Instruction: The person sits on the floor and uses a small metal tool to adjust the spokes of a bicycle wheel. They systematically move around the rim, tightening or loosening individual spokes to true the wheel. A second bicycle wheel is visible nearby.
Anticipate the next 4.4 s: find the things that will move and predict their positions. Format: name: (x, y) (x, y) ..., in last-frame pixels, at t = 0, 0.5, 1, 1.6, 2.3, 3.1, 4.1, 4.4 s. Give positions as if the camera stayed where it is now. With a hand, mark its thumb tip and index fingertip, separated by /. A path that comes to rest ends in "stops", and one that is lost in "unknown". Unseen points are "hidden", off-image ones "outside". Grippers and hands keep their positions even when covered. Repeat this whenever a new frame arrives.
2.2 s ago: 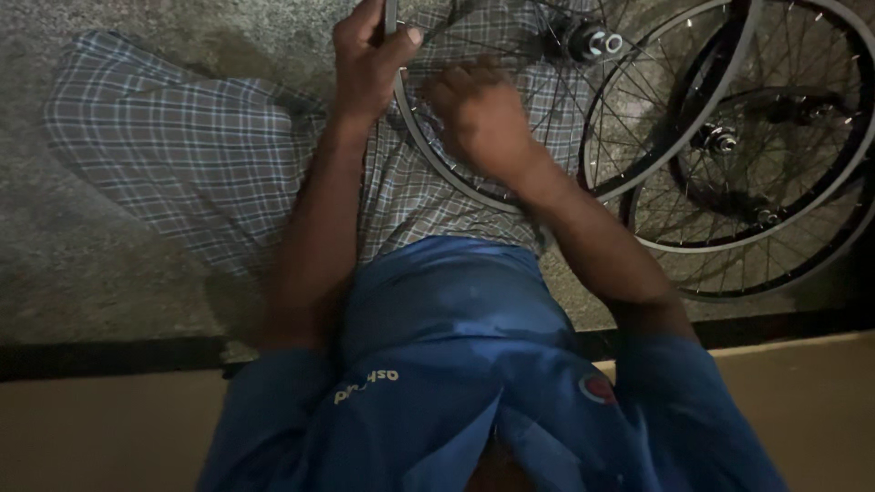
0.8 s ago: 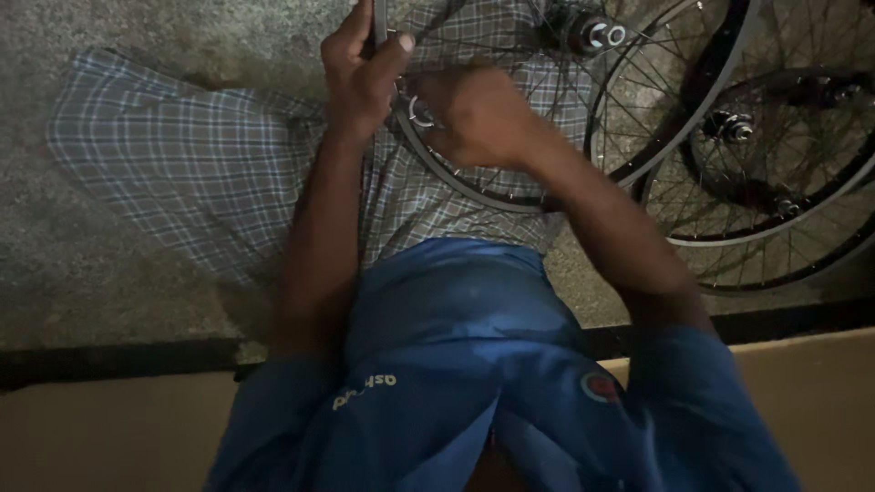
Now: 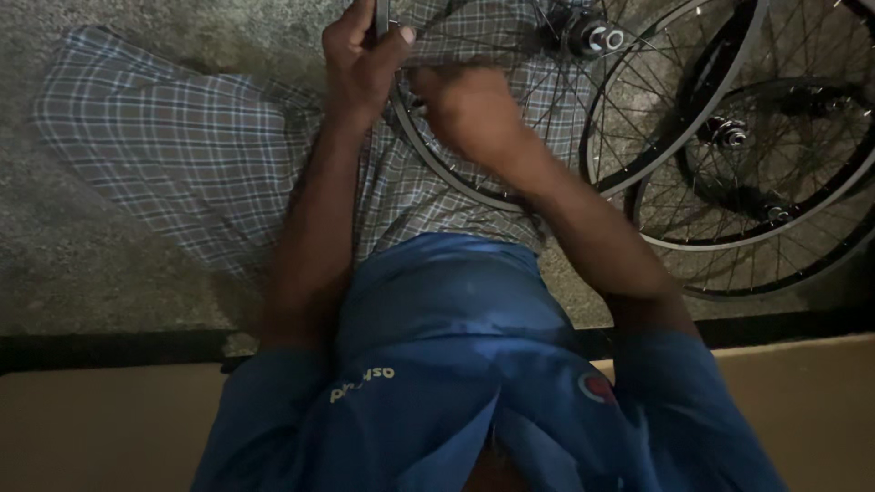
small ring-shaped metal spoke wrench: (418, 104) (419, 114) (416, 112) (419, 104) (417, 107) (479, 89) (441, 114) (443, 120)
left hand: (405, 36)/outside (405, 36)/(400, 14) (406, 33)/outside (408, 33)/(401, 26) (410, 32)/(400, 31) (425, 24)/outside (435, 29)/(433, 5) (431, 31)/outside
right hand: (422, 108)/(414, 90) (423, 117)/(421, 97) (420, 109)/(415, 94) (423, 105)/(422, 91) (425, 110)/(413, 89) (472, 115)/(471, 107) (448, 117)/(442, 92) (450, 134)/(450, 107)

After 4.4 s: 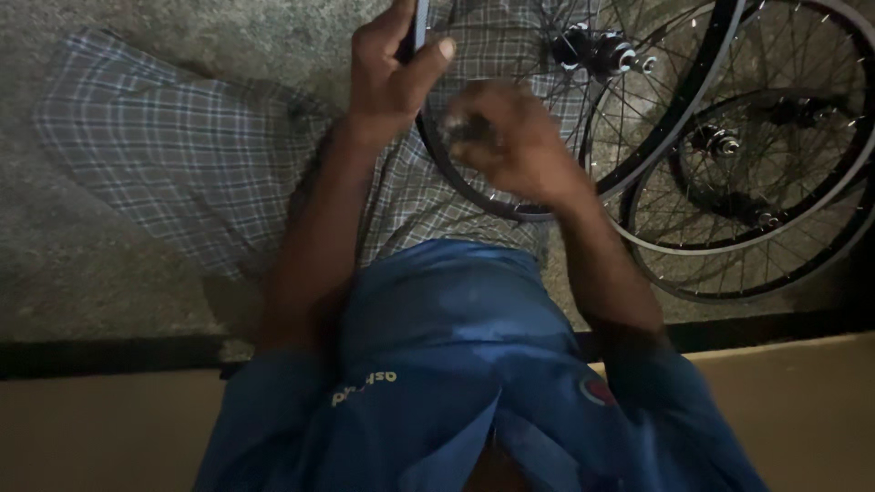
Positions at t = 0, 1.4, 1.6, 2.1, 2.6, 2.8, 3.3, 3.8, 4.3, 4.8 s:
small ring-shaped metal spoke wrench: (457, 127) (448, 121) (446, 126) (451, 116) (449, 113) (450, 114) (449, 122) (446, 125) (480, 112) (460, 116)
left hand: (448, 39)/(444, 8) (441, 37)/outside (442, 44)/outside (451, 37)/outside (448, 41)/outside (450, 40)/outside (451, 43)/outside (447, 42)/outside (450, 39)/outside (448, 37)/outside
right hand: (462, 142)/(464, 115) (456, 129)/(456, 108) (451, 128)/(445, 99) (457, 124)/(453, 102) (458, 115)/(454, 98) (459, 112)/(452, 96) (455, 118)/(454, 95) (454, 131)/(452, 102) (473, 119)/(490, 107) (450, 122)/(466, 108)

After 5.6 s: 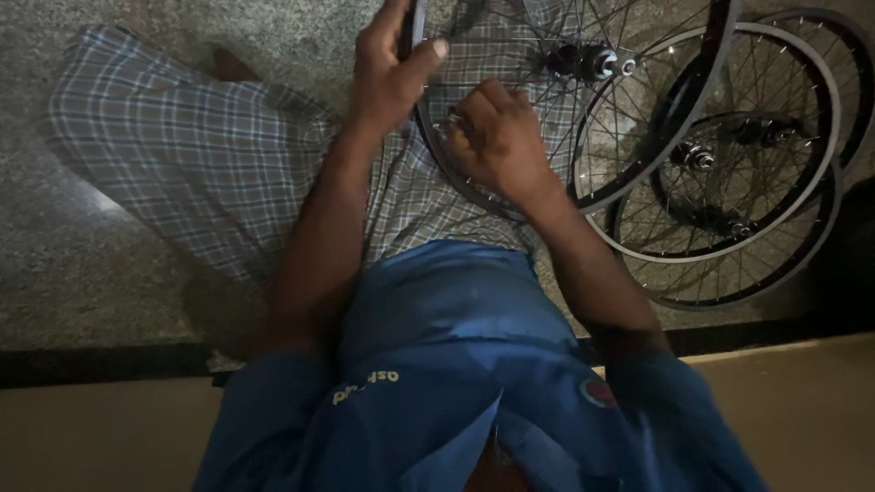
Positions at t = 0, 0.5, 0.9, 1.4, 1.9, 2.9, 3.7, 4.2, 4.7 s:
black bicycle wheel with silver rim: (577, 61) (575, 57) (572, 53) (579, 64) (574, 60) (574, 58) (574, 60) (574, 54) (570, 44)
small ring-shaped metal spoke wrench: (457, 118) (453, 135) (448, 136) (439, 110) (432, 118) (430, 122) (426, 122) (425, 118) (427, 106)
left hand: (439, 42)/outside (436, 38)/outside (433, 38)/outside (431, 47)/(426, 42) (427, 43)/outside (425, 42)/outside (426, 42)/(420, 11) (419, 43)/outside (414, 37)/outside
right hand: (454, 131)/(458, 117) (460, 128)/(453, 119) (458, 159)/(453, 142) (448, 108)/(443, 94) (435, 124)/(430, 90) (440, 125)/(436, 102) (434, 121)/(434, 99) (433, 122)/(432, 100) (437, 113)/(422, 87)

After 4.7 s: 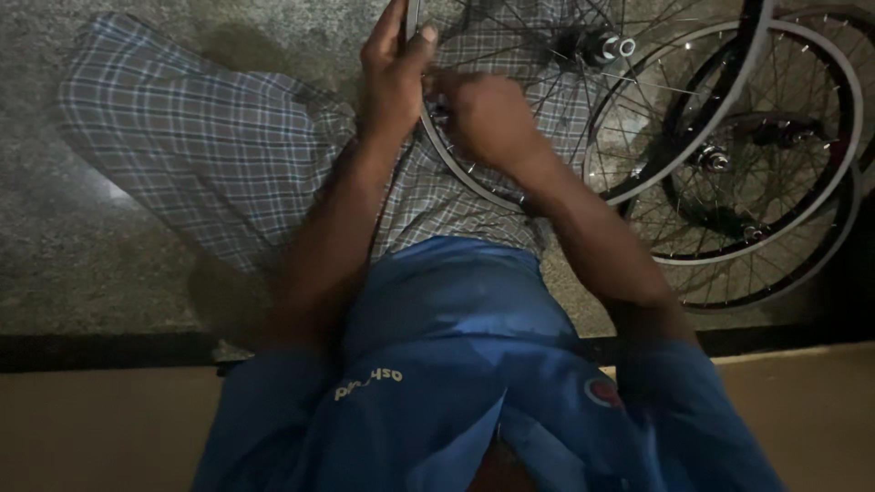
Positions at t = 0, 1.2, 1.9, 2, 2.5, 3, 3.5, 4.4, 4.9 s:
black bicycle wheel with silver rim: (588, 46) (592, 27) (587, 34) stops
small ring-shaped metal spoke wrench: (440, 107) (447, 86) (447, 96) (442, 95) (450, 97) (446, 97) (449, 90) hidden hidden
left hand: (429, 37)/outside (439, 9)/outside (441, 10)/(439, 11) (440, 9)/(439, 4) (437, 11)/(437, 0) (439, 11)/outside (438, 10)/outside outside (451, 11)/(442, 6)
right hand: (450, 114)/(435, 87) (458, 91)/(444, 63) (452, 96)/(444, 75) (448, 97)/(443, 76) (454, 117)/(452, 91) (451, 108)/(447, 82) (456, 107)/(452, 74) (466, 70)/(467, 58) (451, 74)/(455, 60)

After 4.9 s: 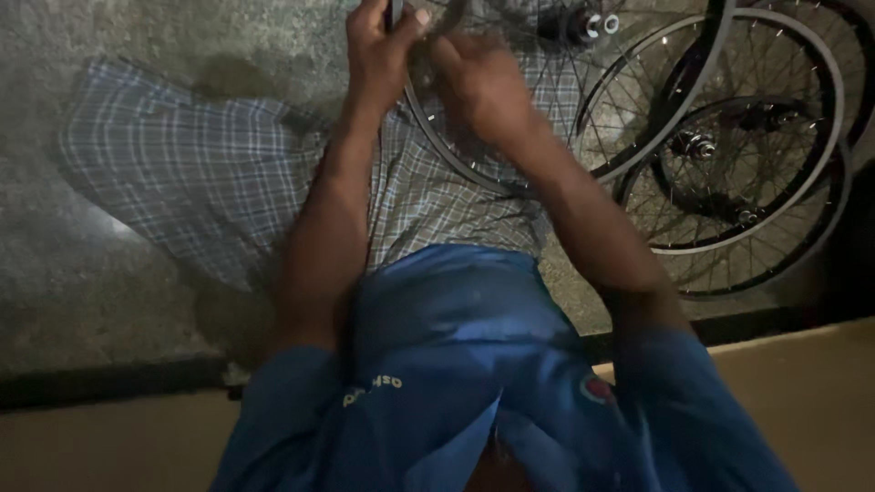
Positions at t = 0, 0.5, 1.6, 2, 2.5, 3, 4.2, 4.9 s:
black bicycle wheel with silver rim: (565, 25) (571, 26) (578, 16) (581, 20) (580, 19) (584, 19) (580, 22) (578, 24)
small ring-shaped metal spoke wrench: hidden (438, 83) (447, 87) (452, 98) (454, 95) (457, 86) (450, 87) (446, 89)
left hand: (426, 14)/(418, 10) (434, 10)/outside (430, 13)/outside (447, 19)/outside (449, 17)/outside (447, 16)/outside (439, 19)/outside (438, 22)/outside
right hand: (431, 76)/(434, 61) (451, 81)/(438, 51) (463, 112)/(444, 68) (461, 83)/(457, 69) (466, 95)/(460, 70) (465, 102)/(462, 80) (455, 95)/(447, 69) (459, 95)/(446, 71)

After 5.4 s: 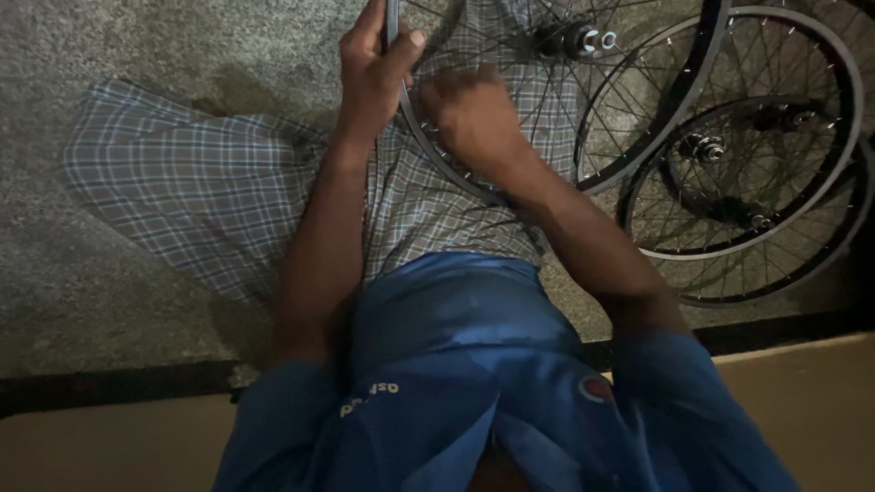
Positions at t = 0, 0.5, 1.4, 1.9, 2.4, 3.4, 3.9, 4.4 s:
small ring-shaped metal spoke wrench: (431, 95) (428, 84) (421, 115) (430, 111) (430, 112) (425, 118) (429, 116) (434, 119)
left hand: (415, 33)/outside (407, 39)/outside (405, 49)/(401, 6) (413, 46)/(405, 4) (415, 43)/(410, 9) (418, 45)/(413, 8) (415, 45)/outside (413, 53)/(385, 9)
right hand: (438, 115)/(431, 105) (440, 112)/(438, 93) (430, 114)/(413, 94) (437, 120)/(428, 103) (443, 128)/(434, 104) (437, 121)/(423, 98) (440, 126)/(427, 101) (442, 127)/(433, 106)

